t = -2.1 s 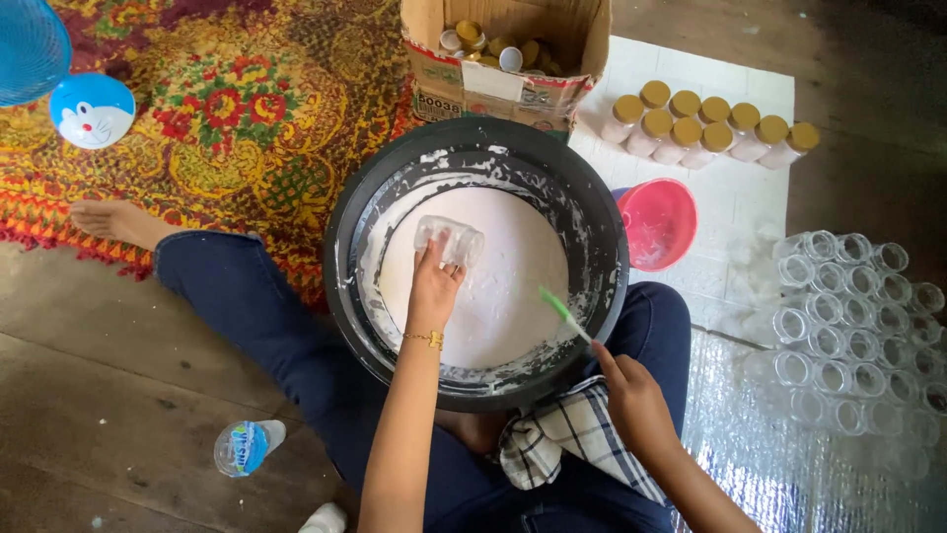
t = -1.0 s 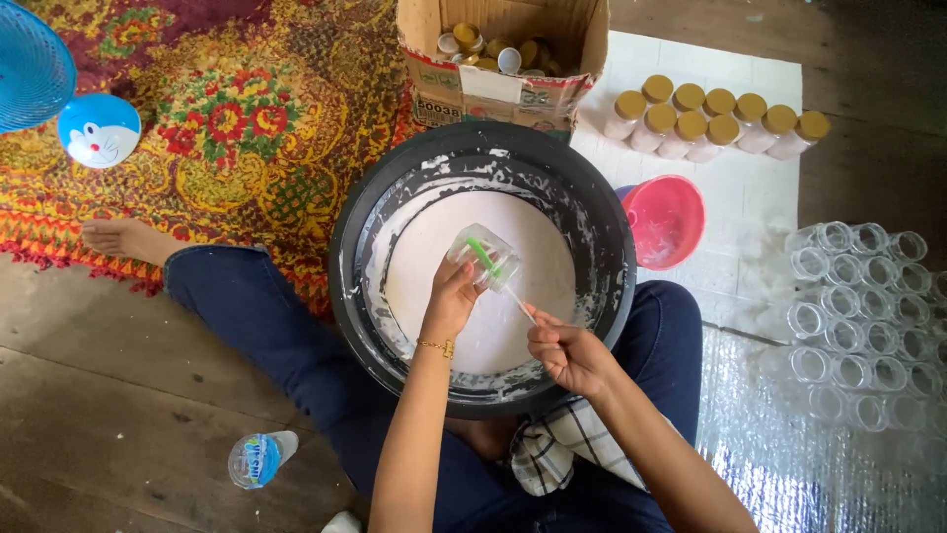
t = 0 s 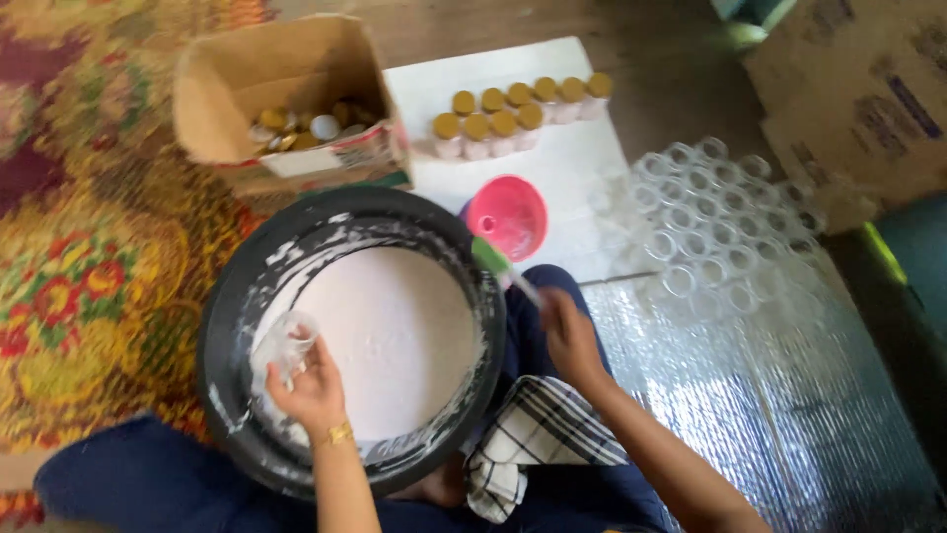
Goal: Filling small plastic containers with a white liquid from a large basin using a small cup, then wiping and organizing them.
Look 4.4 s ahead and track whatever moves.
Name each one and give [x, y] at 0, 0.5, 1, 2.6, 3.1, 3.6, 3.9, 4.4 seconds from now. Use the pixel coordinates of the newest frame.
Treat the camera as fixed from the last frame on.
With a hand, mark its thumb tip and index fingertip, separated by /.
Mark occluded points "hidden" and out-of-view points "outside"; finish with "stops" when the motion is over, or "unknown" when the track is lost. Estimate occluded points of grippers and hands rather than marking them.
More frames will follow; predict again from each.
green spatula with clear handle: [506, 269] [518, 206] stops
clear empty plastic jar: [287, 343] [323, 314] [568, 222] [641, 212] stops
small plastic jar with white cream: [528, 129] [528, 129] [528, 129] [509, 140] [520, 149] [593, 220] [510, 302] [457, 377]
gold screw lid: [530, 116] [530, 116] [530, 116] hidden hidden [572, 197] [514, 269] [467, 379]
left hand: [272, 364]/[290, 334] [314, 342]/[309, 312] [564, 248]/[551, 216] [524, 148]/[517, 131] [536, 162]/[538, 145] [587, 220]/[584, 176] [509, 293]/[485, 251] [428, 375]/[448, 353]
right hand: [549, 320]/[542, 293] [568, 280]/[586, 261] [664, 396]/[690, 392] unknown

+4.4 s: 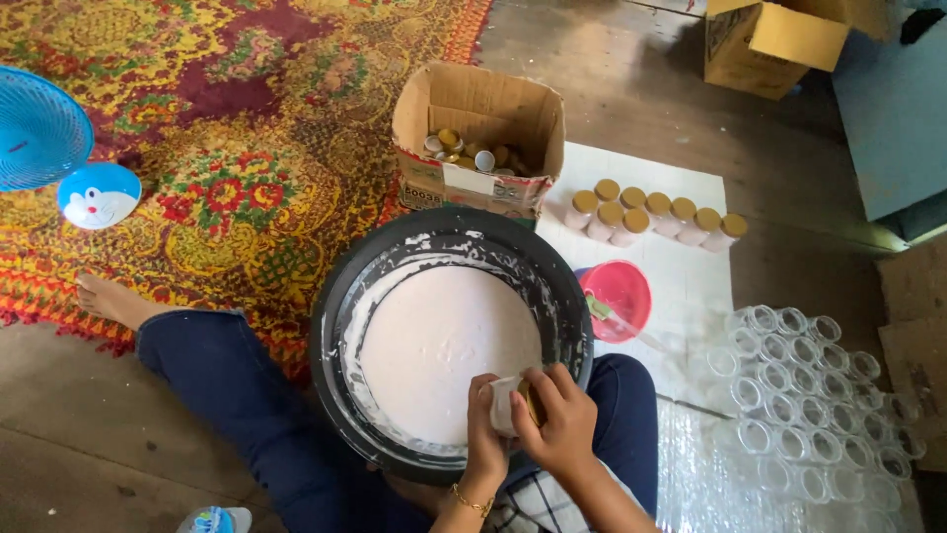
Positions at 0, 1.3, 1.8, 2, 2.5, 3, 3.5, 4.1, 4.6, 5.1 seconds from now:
small plastic jar with white cream: [507, 406] [482, 378] [492, 372] [495, 378] [517, 392] [524, 404] [525, 406] [530, 407] [612, 418] [617, 411]
gold screw lid: [531, 404] [533, 140] hidden hidden hidden hidden hidden hidden hidden hidden
white inner jar seal: hidden [492, 369] [503, 367] [505, 374] [534, 397] [547, 410] [549, 414] [554, 417] [643, 432] [648, 426]
black and white plaid cloth: [540, 506] [540, 506] [581, 520] [591, 521] [583, 464] [560, 471] [563, 473] [566, 466] [604, 455] [605, 485]
left hand: [482, 393]/[504, 383] [462, 368]/[496, 373] [468, 363]/[491, 355] [470, 365]/[492, 355] [491, 370]/[511, 363] [514, 376]/[520, 378] [515, 378]/[518, 381] [520, 377]/[524, 381] [636, 440]/[615, 411] [637, 423]/[609, 403]
right hand: [516, 397]/[525, 375] [531, 192]/[535, 116] [646, 521]/[644, 510] [677, 520]/[672, 517] [637, 409]/[625, 397] [555, 402]/[555, 385] [556, 404]/[559, 393] [566, 408]/[565, 396] [660, 441]/[663, 430] [638, 426]/[660, 410]

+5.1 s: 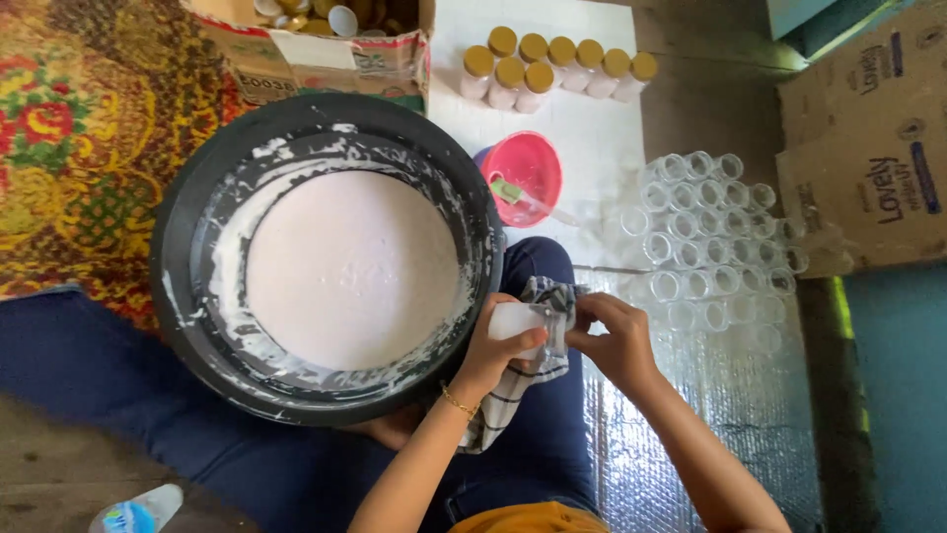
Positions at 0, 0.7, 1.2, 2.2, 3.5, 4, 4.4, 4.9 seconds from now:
green spatula with clear handle: [525, 200] [525, 200] [525, 200] [525, 200] [425, 256] [346, 255] [373, 258] [374, 254]
small plastic jar with white cream: [522, 327] [534, 321] [518, 337] [359, 382] [319, 243] [326, 256] [340, 250] [344, 247]
white inner jar seal: [558, 330] [573, 325] [567, 339] [419, 49] hidden hidden hidden hidden
left hand: [546, 331]/[520, 310] [541, 316]/[529, 294] [522, 331]/[516, 310] [305, 395]/[346, 356] [277, 243]/[306, 236] [315, 238]/[301, 250] [326, 244]/[318, 241] [325, 246]/[316, 229]
right hand: [548, 332]/[569, 312] [575, 324]/[585, 314] [581, 344]/[578, 336] [443, 53]/[464, 46] [479, 272]/[457, 261] [401, 266]/[374, 256] [407, 273]/[392, 267] [423, 269]/[395, 256]

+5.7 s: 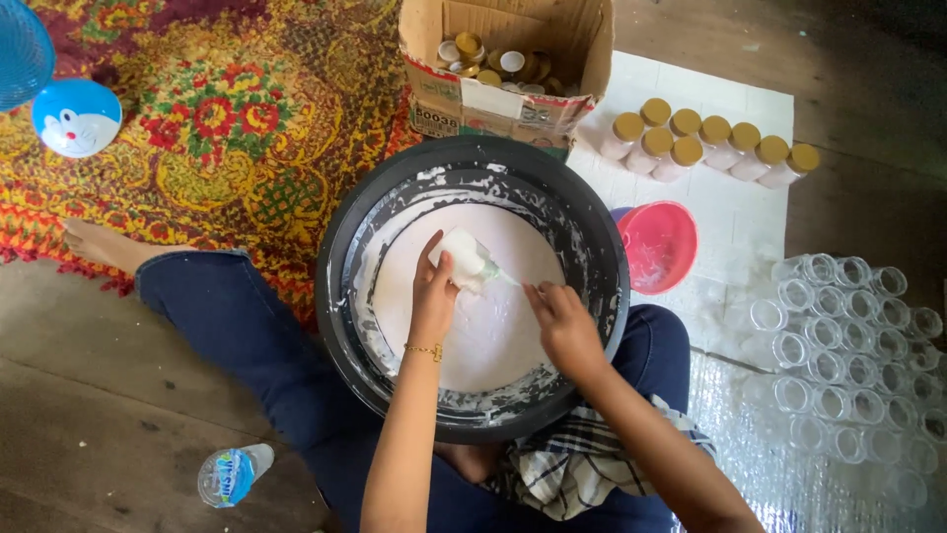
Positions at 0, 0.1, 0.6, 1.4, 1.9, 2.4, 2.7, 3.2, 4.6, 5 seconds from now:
small plastic jar with white cream: [463, 259] [467, 262] [453, 261] [449, 256] [459, 262] [447, 261] [455, 253] [441, 247] [466, 256] [478, 260]
left hand: [446, 253]/[438, 233] [448, 256]/[440, 234] [447, 252]/[429, 237] [439, 259]/[430, 236] [458, 266]/[432, 223] [439, 249]/[422, 237] [442, 253]/[433, 238] [421, 254]/[425, 237] [446, 255]/[441, 231] [453, 258]/[448, 231]
right hand: [534, 299]/[535, 290] [535, 298]/[519, 281] [533, 309]/[512, 295] [538, 309]/[519, 289] [513, 296]/[498, 279] [532, 306]/[517, 293] [546, 287]/[522, 271] [543, 312]/[525, 293] [532, 312]/[517, 297] [543, 296]/[522, 276]

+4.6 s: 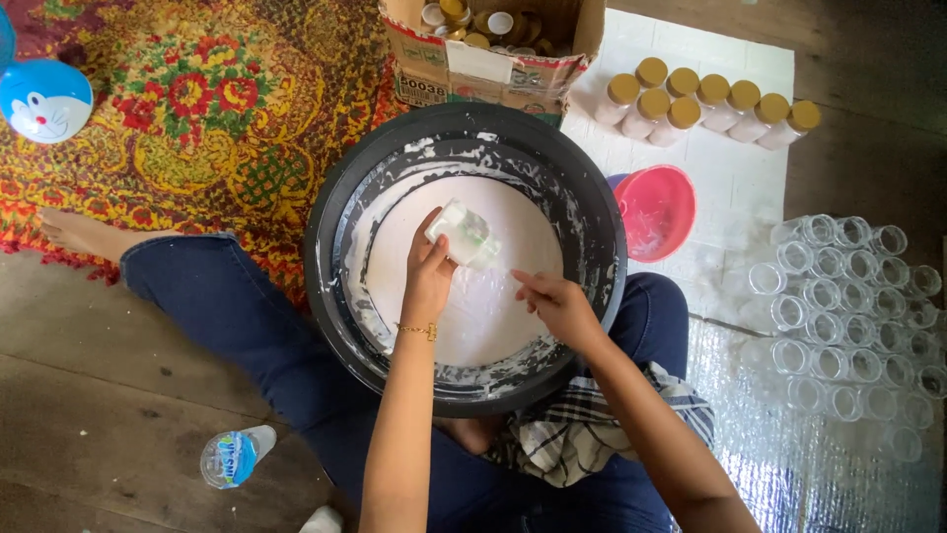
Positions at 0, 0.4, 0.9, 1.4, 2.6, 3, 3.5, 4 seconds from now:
green spatula with clear handle: [493, 253] [500, 244] [475, 274] [503, 278] [564, 302] [562, 298] [560, 294] [508, 258]
small plastic jar with white cream: [463, 235] [475, 240] [456, 251] [418, 241] [414, 240] [415, 238] [417, 229] [455, 240]
left hand: [442, 235]/[437, 211] [449, 239]/[444, 210] [437, 235]/[442, 218] [383, 232]/[402, 219] [379, 230]/[402, 227] [378, 227]/[402, 226] [388, 227]/[411, 228] [430, 235]/[432, 218]
right hand: [532, 292]/[517, 277] [543, 276]/[521, 254] [502, 299]/[492, 285] [542, 305]/[529, 286] [605, 345]/[587, 319] [602, 343]/[587, 312] [595, 342]/[583, 313] [572, 275]/[537, 268]

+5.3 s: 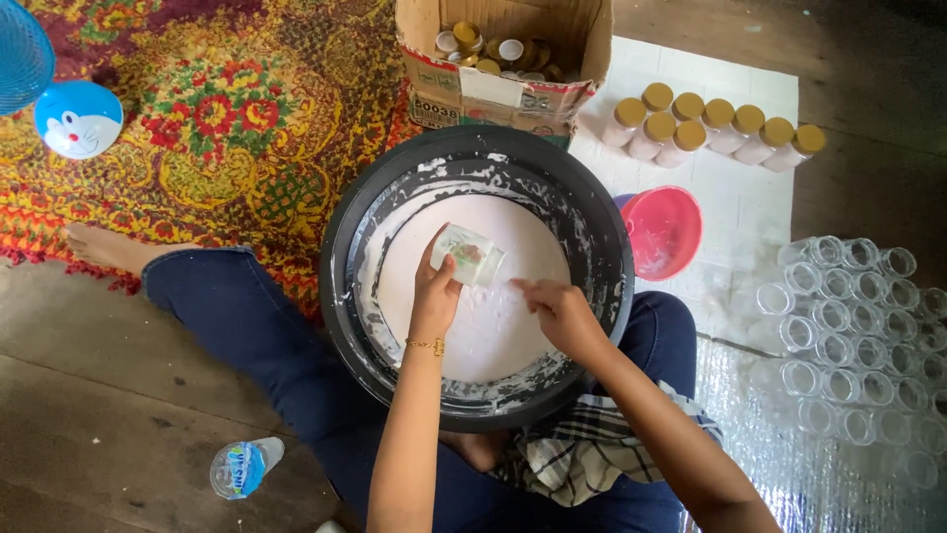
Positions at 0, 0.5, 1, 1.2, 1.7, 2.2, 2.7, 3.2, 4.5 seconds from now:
green spatula with clear handle: [491, 272] [489, 279] [544, 295] [561, 333] [544, 314] [508, 293] [507, 276] [497, 283] [556, 318]
small plastic jar with white cream: [468, 258] [464, 255] [422, 241] [424, 246] [453, 252] [473, 266] [484, 255] [481, 254] [433, 250]
left hand: [452, 256]/[443, 228] [437, 259]/[439, 227] [389, 247]/[411, 234] [393, 247]/[418, 233] [432, 245]/[438, 240] [461, 263]/[448, 238] [459, 254]/[456, 230] [455, 257]/[453, 226] [415, 243]/[415, 240]
right hand: [535, 301]/[530, 316] [521, 309]/[505, 288] [592, 356]/[573, 314] [603, 384]/[585, 343] [602, 359]/[570, 325] [569, 327]/[530, 294] [537, 303]/[520, 283] [522, 306]/[510, 289] [612, 365]/[578, 338]

